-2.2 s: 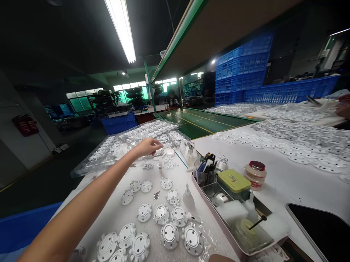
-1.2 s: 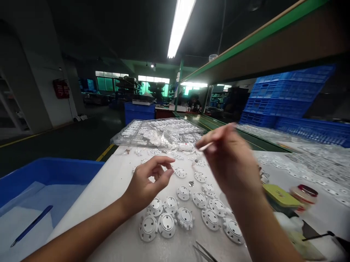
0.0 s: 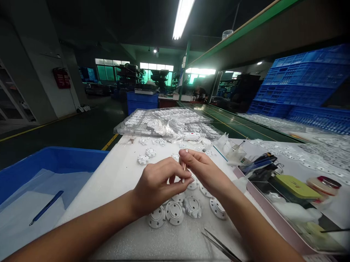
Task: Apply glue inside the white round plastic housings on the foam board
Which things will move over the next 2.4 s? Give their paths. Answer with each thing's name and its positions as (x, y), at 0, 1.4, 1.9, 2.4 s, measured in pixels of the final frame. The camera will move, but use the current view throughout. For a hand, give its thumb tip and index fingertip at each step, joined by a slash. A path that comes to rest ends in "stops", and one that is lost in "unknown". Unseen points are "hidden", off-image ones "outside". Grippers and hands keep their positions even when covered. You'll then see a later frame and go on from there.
right hand: (179, 151)/(182, 169) outside unknown

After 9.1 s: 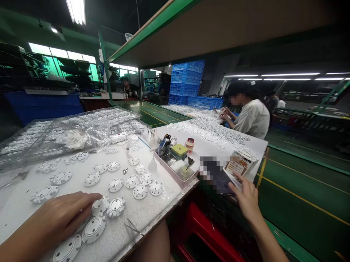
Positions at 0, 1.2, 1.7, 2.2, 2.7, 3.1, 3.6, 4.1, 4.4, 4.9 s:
black smartphone: (218, 177) (216, 174) (201, 172) (178, 168) stops
left hand: (90, 211)/(101, 198) (92, 209)/(101, 200) (91, 205)/(102, 202) (83, 194)/(96, 188) (55, 170)/(68, 167) (45, 167)/(52, 164) (52, 191)/(45, 182) (52, 192)/(46, 176) (84, 184)/(81, 168) (93, 181)/(88, 168)
right hand: (231, 181)/(234, 173) (217, 172)/(228, 165) unknown

